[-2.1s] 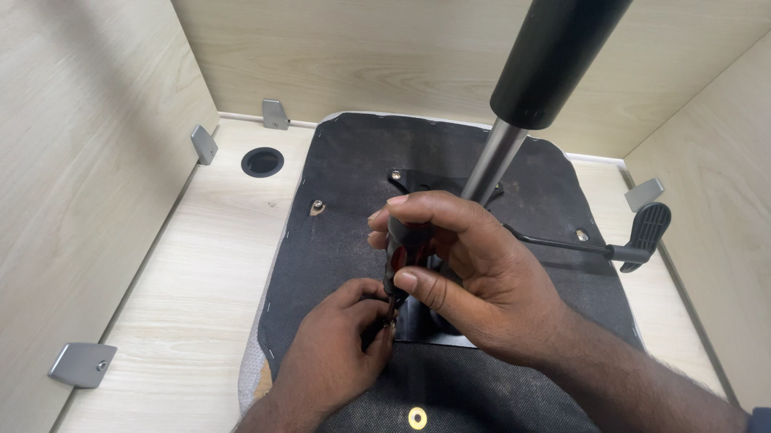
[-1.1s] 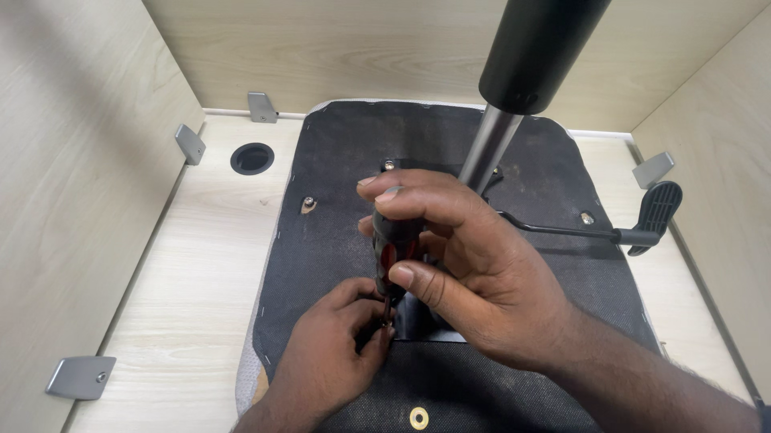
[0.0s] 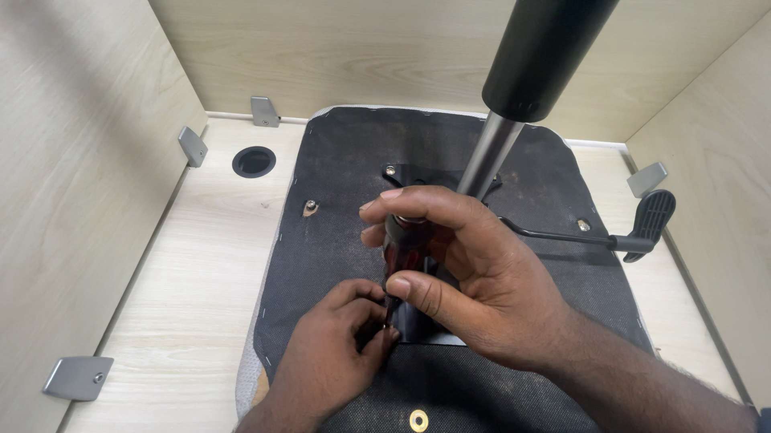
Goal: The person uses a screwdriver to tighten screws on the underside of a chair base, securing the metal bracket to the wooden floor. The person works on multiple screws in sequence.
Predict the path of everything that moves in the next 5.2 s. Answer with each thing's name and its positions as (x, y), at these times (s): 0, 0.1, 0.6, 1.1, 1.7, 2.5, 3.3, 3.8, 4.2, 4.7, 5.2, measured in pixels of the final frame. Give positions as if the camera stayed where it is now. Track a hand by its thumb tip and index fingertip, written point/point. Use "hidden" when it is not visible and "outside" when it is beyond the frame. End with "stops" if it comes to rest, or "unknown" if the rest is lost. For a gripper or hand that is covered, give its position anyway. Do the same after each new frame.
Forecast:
left hand: (396, 333)/(388, 320) (399, 333)/(384, 319) (395, 342)/(392, 306) (401, 336)/(382, 320) (386, 342)/(392, 318) (392, 341)/(395, 305) (399, 334)/(381, 319) (388, 336)/(389, 324) (399, 334)/(384, 324) (400, 336)/(377, 316) (399, 333)/(385, 319)

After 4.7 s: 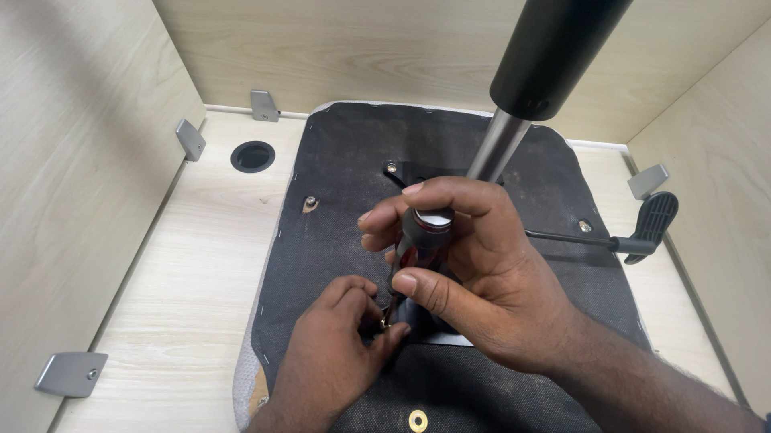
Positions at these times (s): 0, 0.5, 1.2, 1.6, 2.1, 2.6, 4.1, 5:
red and black screwdriver: (419, 253) (412, 250) (418, 250) (431, 249) (401, 252) stops
right hand: (403, 277)/(407, 189) (403, 289)/(402, 188) (409, 280)/(400, 176) (405, 275)/(426, 184) (390, 284)/(384, 188) (397, 277)/(383, 188) (396, 281)/(384, 187) (393, 285)/(388, 183)

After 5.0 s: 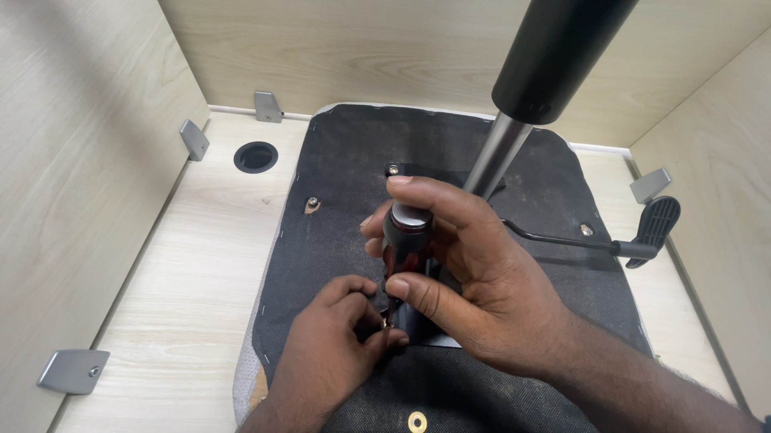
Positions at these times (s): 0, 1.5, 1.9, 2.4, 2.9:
left hand: (405, 337)/(377, 322) (392, 338)/(396, 317) (401, 341)/(378, 327) (389, 337)/(392, 318) (406, 337)/(379, 323)

